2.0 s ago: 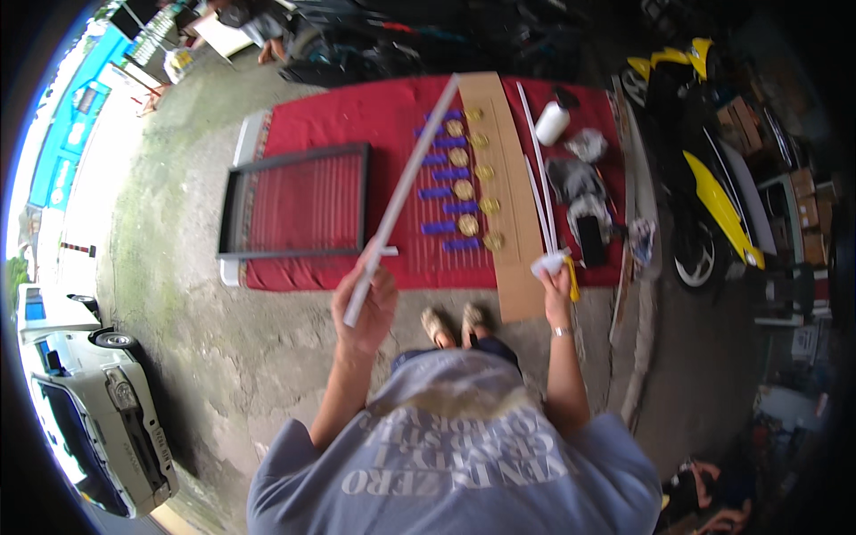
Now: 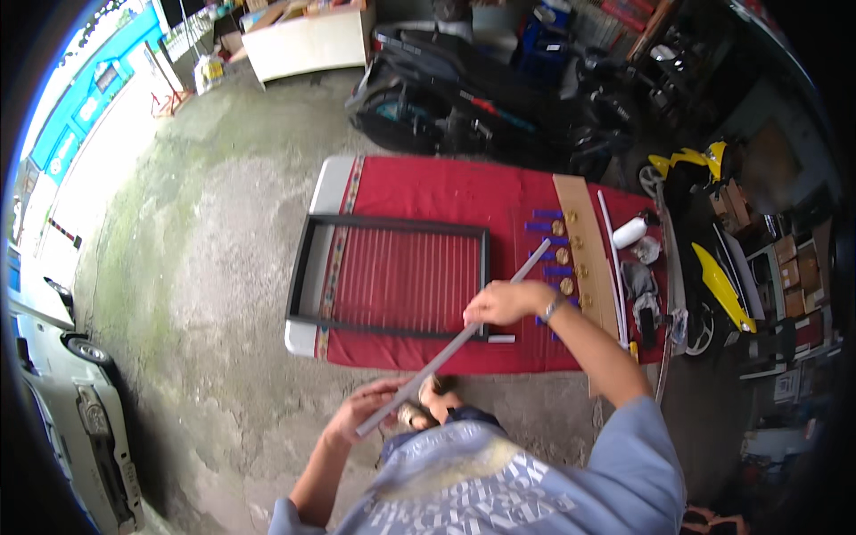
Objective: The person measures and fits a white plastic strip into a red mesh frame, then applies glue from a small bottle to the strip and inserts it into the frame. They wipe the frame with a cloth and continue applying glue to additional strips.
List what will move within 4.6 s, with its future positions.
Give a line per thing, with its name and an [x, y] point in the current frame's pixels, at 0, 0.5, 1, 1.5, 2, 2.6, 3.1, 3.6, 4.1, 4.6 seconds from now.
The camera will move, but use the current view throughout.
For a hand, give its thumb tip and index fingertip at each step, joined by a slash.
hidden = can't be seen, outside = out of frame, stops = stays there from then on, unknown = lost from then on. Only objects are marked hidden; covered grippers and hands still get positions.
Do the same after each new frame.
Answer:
long white plastic strip: [459, 340] [421, 303] [390, 306] [391, 316] [393, 316] [388, 319] [383, 326] [378, 327] [369, 324] [370, 326]
left hand: [389, 402]/[408, 386] [325, 330]/[340, 322] [303, 286]/[313, 287] [308, 292]/[317, 293] [313, 294]/[320, 294] [315, 302]/[318, 300] [314, 311]/[314, 309] [315, 316]/[312, 314] [306, 326]/[309, 310] [305, 329]/[308, 316]
right hand: [468, 317]/[470, 322] [437, 296]/[438, 300] [397, 305]/[401, 307] [401, 315]/[404, 317] [415, 313]/[416, 312] [462, 329]/[461, 328] [461, 329]/[462, 330] [447, 342]/[448, 330] stops

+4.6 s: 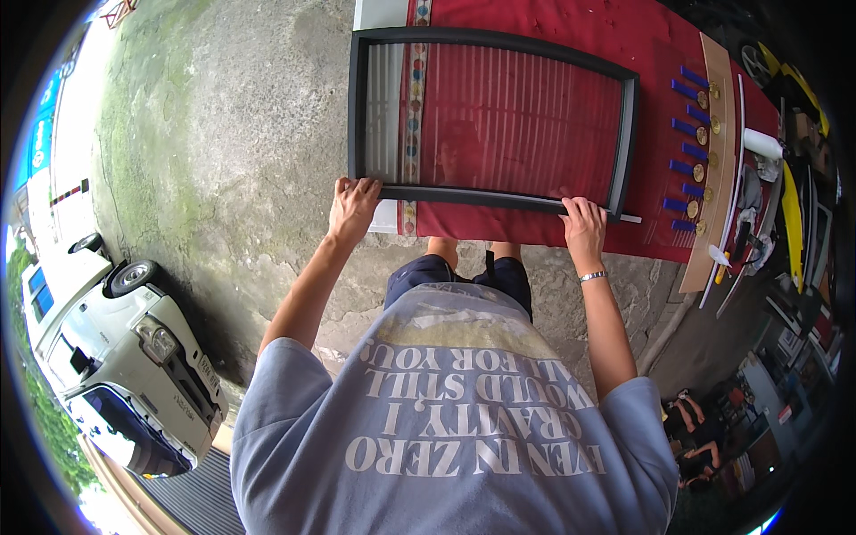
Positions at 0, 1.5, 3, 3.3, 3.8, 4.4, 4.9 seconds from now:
left hand: [377, 200]/[379, 183] [340, 225]/[340, 217] [463, 274]/[457, 235] [424, 263]/[431, 235] [531, 249]/[534, 241] [556, 237]/[562, 229] [471, 229]/[474, 222]
right hand: [565, 215]/[567, 199] [556, 222]/[571, 195] [526, 223]/[536, 193] [526, 223]/[535, 198] [616, 260]/[629, 252] [769, 259]/[767, 260] [757, 261]/[756, 264]

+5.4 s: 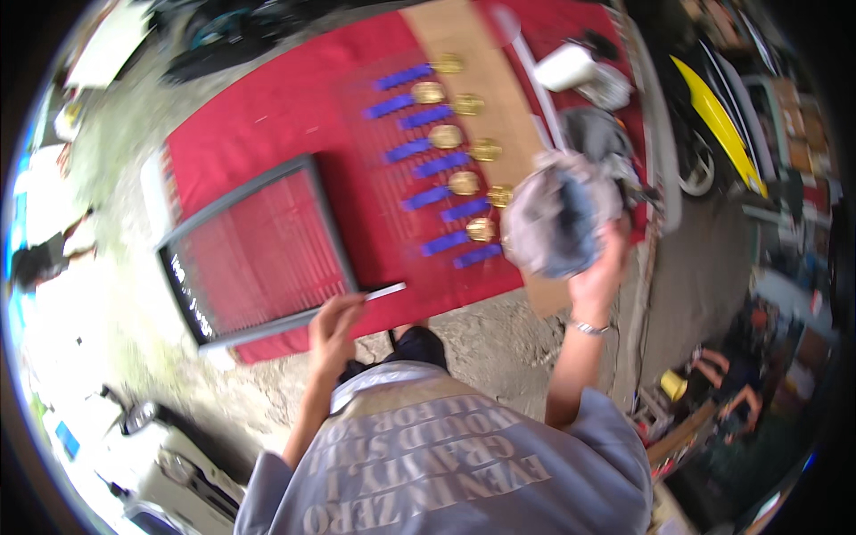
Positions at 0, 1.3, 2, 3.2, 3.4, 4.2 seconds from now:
crumpled white-grey cloth: [559, 214] [185, 342] [190, 337] [198, 328] stops
left hand: [355, 310]/[360, 298] [225, 337]/[204, 342] stops
right hand: [616, 220]/[606, 207] [209, 326]/[206, 329] [214, 322]/[206, 327] [208, 317]/[200, 322] [213, 314]/[206, 315] [204, 318]/[199, 317]

